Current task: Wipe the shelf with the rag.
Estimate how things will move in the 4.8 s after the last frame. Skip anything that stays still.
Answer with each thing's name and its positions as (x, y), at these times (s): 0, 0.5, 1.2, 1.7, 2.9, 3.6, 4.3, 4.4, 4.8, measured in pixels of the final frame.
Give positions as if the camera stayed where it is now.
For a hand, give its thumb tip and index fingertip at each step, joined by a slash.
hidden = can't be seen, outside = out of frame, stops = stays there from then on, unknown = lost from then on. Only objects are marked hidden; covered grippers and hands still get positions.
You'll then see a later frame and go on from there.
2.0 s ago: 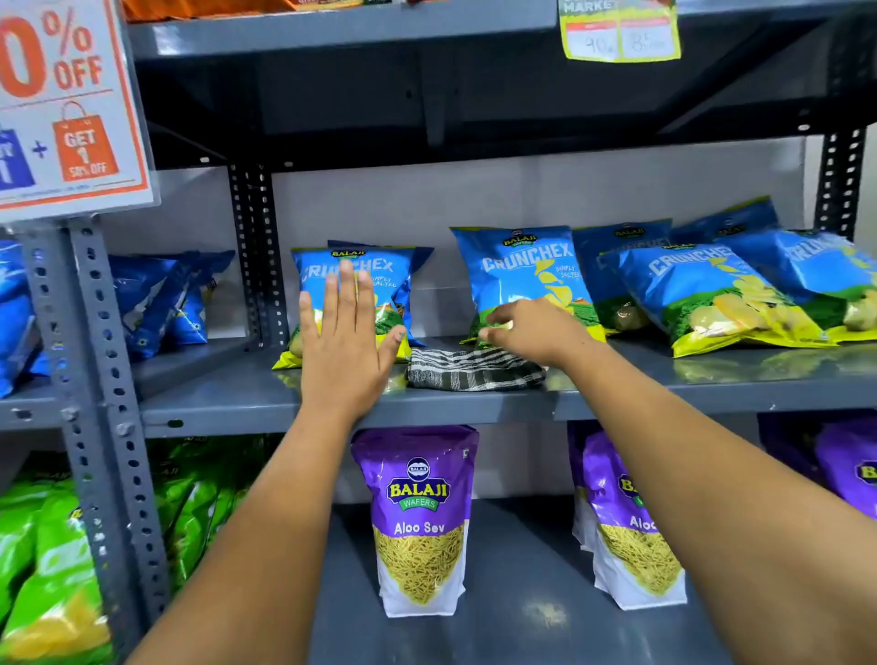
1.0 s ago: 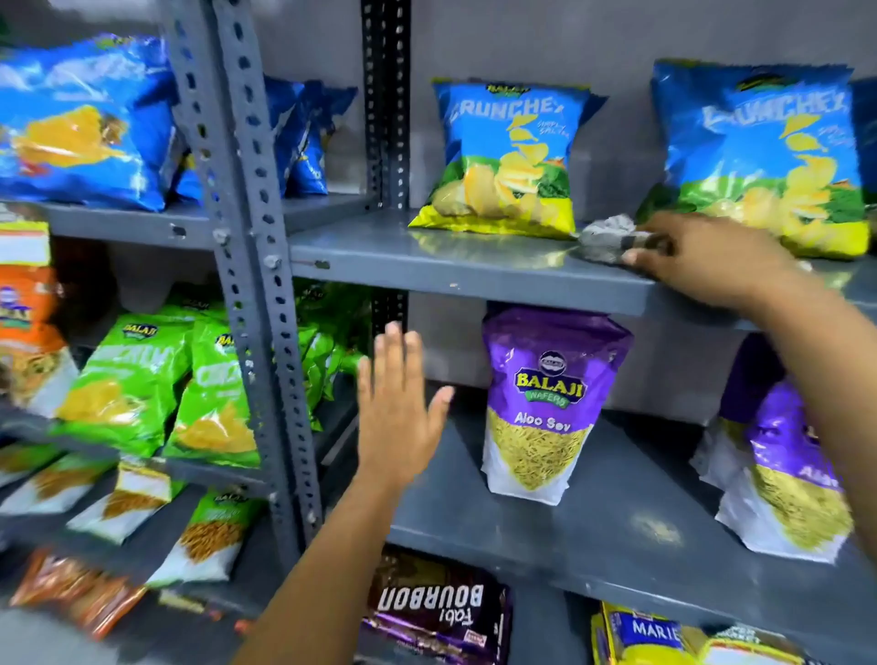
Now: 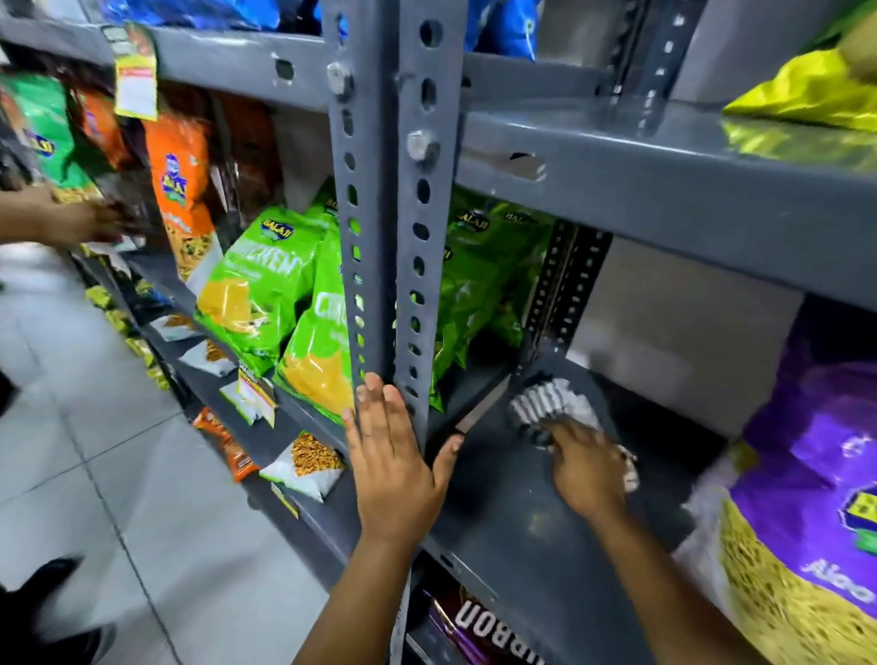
black and white checkered rag: (565, 420) (575, 420) (542, 463) (547, 487) (578, 626) outside (620, 473) (613, 481) (595, 510)
left hand: (455, 425)/(382, 374) (454, 431)/(387, 378) (454, 429)/(391, 376) (454, 428)/(387, 377) (450, 427)/(375, 371) (561, 566)/(532, 489) (520, 536)/(511, 467) (518, 540)/(512, 469) (521, 546)/(515, 471)
right hand: (555, 447)/(544, 427) (576, 407)/(598, 387) (509, 448)/(494, 420) (512, 483)/(506, 446) (597, 639)/(533, 598) outside/(586, 634) (621, 459)/(637, 415) (601, 472)/(632, 433) (572, 502)/(616, 460)

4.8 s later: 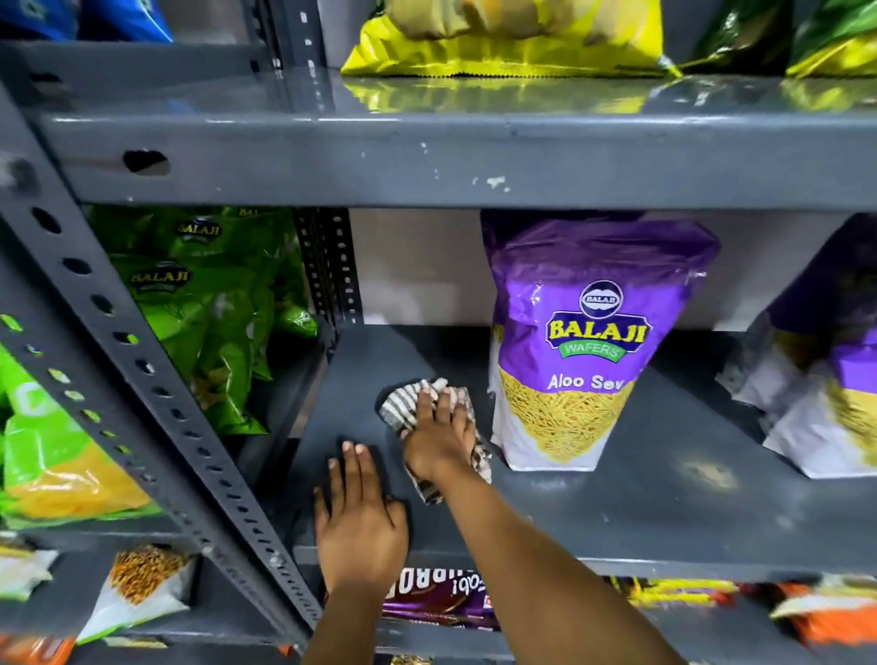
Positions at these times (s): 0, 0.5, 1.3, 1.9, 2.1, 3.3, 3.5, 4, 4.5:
black and white checkered rag: (432, 432) (517, 535) (670, 400) (644, 403) (678, 464) (656, 404) (659, 430) (660, 496) (656, 490)
left hand: (386, 498)/(355, 442) (384, 491)/(347, 446) (491, 484)/(452, 451) (502, 489)/(454, 450) (494, 485)/(454, 449) (502, 487)/(470, 447) stops
right hand: (412, 437)/(430, 385) (498, 546)/(500, 485) (690, 398)/(670, 366) (657, 420)/(622, 408) (704, 480)/(665, 476) (630, 409)/(630, 388) (638, 448)/(636, 430) (659, 524)/(647, 481) (649, 509)/(640, 473)

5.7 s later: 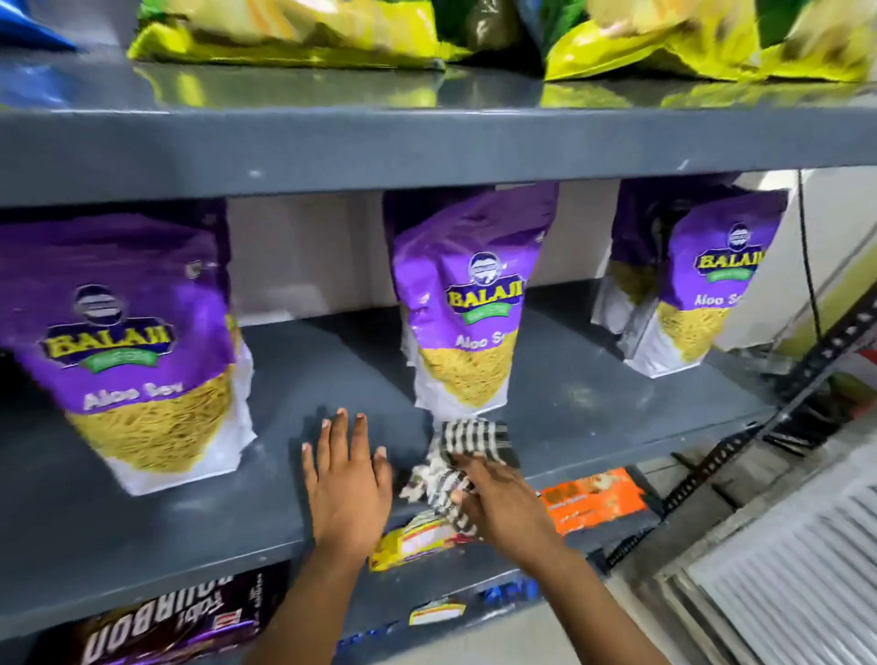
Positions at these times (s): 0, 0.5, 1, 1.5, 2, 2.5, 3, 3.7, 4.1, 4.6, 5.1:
black and white checkered rag: (459, 469) (535, 298) (530, 323) (568, 384) (569, 383) (570, 388) (567, 399) (572, 414) (711, 416) (581, 349) (587, 348)
left hand: (378, 452)/(359, 424) (388, 445)/(362, 421) (404, 440)/(364, 413) (392, 444)/(359, 412) (395, 443)/(363, 411) (393, 442)/(360, 411) (392, 448)/(360, 417) (413, 447)/(364, 435) (409, 445)/(365, 439) (401, 447)/(361, 425) (408, 443)/(367, 418)
right hand: (457, 482)/(455, 441) (543, 300)/(549, 301) (502, 332)/(498, 317) (562, 392)/(553, 373) (567, 382)/(549, 364) (568, 395)/(546, 378) (523, 399)/(548, 369) (572, 437)/(562, 414) (705, 423)/(698, 396) (566, 362)/(567, 337) (575, 363)/(569, 339)

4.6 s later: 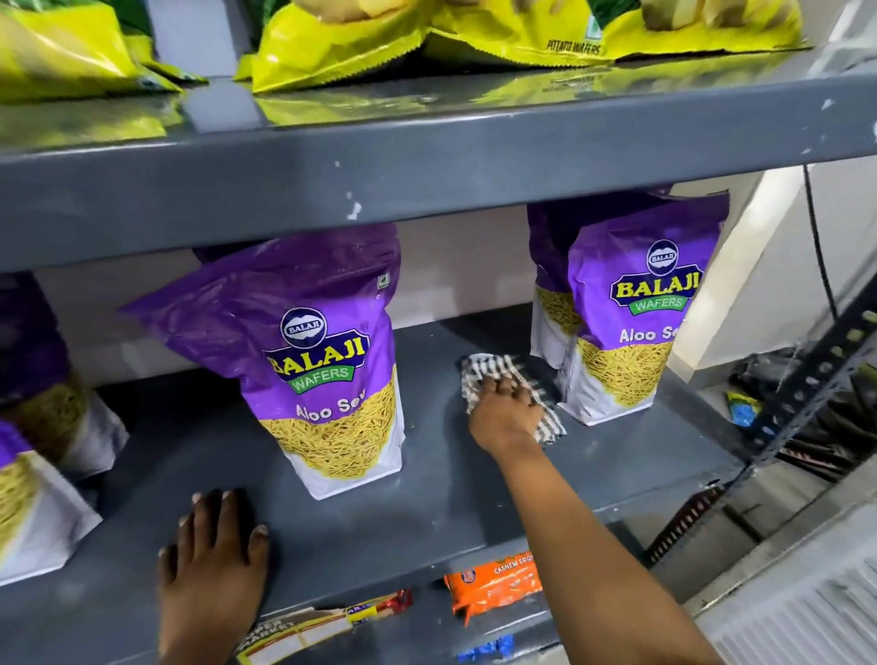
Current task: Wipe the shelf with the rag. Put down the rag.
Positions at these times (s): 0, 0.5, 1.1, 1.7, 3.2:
black and white checkered rag: (507, 392) (513, 391) (663, 479) (284, 572) hidden
left hand: (262, 531)/(231, 500) (264, 528)/(235, 492) (246, 533)/(220, 506) outside unknown
right hand: (486, 410)/(493, 377) (496, 410)/(495, 379) (654, 515)/(640, 475) (266, 617)/(244, 544) unknown

